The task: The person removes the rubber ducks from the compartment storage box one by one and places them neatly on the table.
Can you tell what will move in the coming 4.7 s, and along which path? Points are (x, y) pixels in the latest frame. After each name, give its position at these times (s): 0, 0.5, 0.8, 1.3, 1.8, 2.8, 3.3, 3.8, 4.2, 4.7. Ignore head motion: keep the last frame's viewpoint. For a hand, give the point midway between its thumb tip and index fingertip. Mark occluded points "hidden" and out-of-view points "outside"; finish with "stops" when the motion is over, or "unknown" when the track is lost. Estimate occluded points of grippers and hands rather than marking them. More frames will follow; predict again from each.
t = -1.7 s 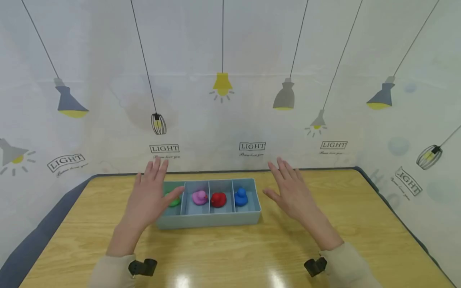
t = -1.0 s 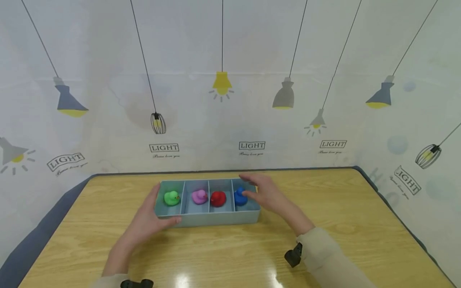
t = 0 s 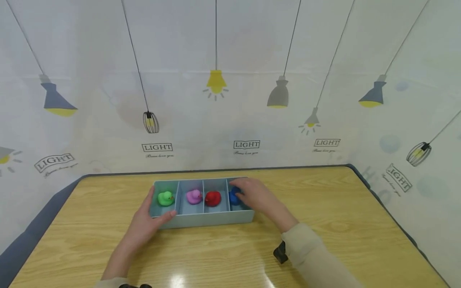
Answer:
blue rubber duck: (235, 196) (235, 196) (235, 198) (236, 199) (241, 186) (266, 190) (265, 196) stops
right hand: (233, 187) (233, 188) (235, 190) (235, 192) (242, 182) (264, 186) (261, 190) (260, 192) (262, 181) (242, 180)

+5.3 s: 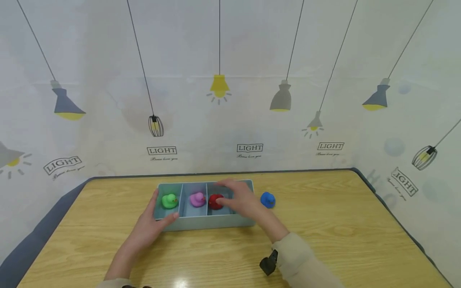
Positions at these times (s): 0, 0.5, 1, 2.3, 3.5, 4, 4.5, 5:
red rubber duck: (215, 202) (216, 201) (216, 201) (215, 200) (242, 187) (268, 187) (285, 193) (288, 197)
right hand: (217, 191) (211, 196) (211, 196) (211, 198) (241, 185) (267, 186) (284, 193) (286, 197)

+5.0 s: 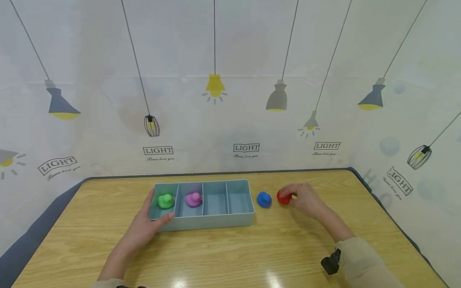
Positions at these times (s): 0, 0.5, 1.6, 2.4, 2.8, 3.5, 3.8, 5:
right hand: (282, 197) (282, 199) (281, 193) (230, 186) (200, 193) (191, 195) (191, 195) (195, 200)

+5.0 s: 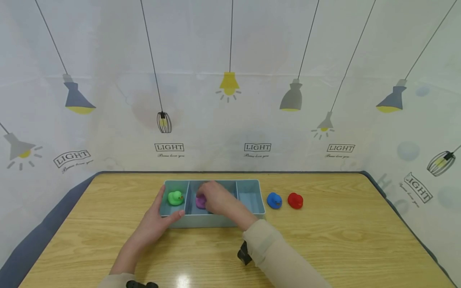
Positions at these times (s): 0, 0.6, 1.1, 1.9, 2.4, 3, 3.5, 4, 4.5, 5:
pink rubber duck: (201, 202) (200, 204) (207, 189) (259, 184) (300, 187) (314, 197) stops
right hand: (204, 198) (200, 199) (209, 189) (259, 183) (297, 186) (310, 193) (311, 195) (311, 196) (300, 185) (277, 182)

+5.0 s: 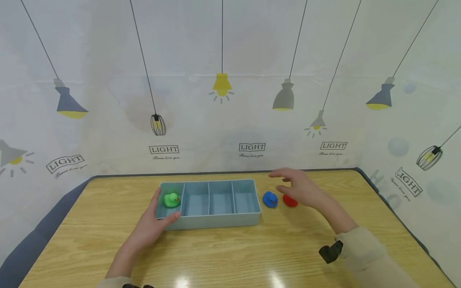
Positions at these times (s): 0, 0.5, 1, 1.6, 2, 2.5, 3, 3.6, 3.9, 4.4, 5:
green rubber duck: (171, 200) (171, 200) (171, 200) (171, 200) (171, 200) (171, 199) (170, 200) (170, 205) (169, 204) (169, 199) (192, 187)
right hand: (272, 181) (244, 182) (219, 181) (193, 187) (176, 192) (173, 194) (174, 195) (172, 199) (171, 198) (171, 196) (193, 185)

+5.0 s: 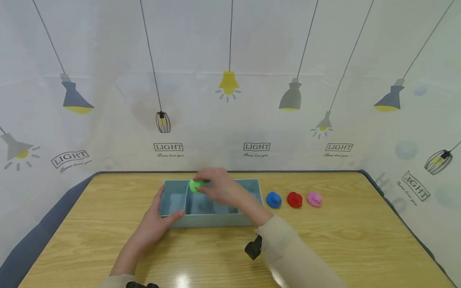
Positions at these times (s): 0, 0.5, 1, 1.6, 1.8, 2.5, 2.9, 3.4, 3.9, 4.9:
green rubber duck: (197, 186) (229, 181) (247, 185) (266, 184) (274, 183) (301, 187) (313, 189) (323, 190) (329, 192) (331, 197)
right hand: (197, 184) (228, 180) (246, 184) (265, 182) (273, 183) (299, 186) (310, 187) (319, 187) (326, 188) (328, 194)

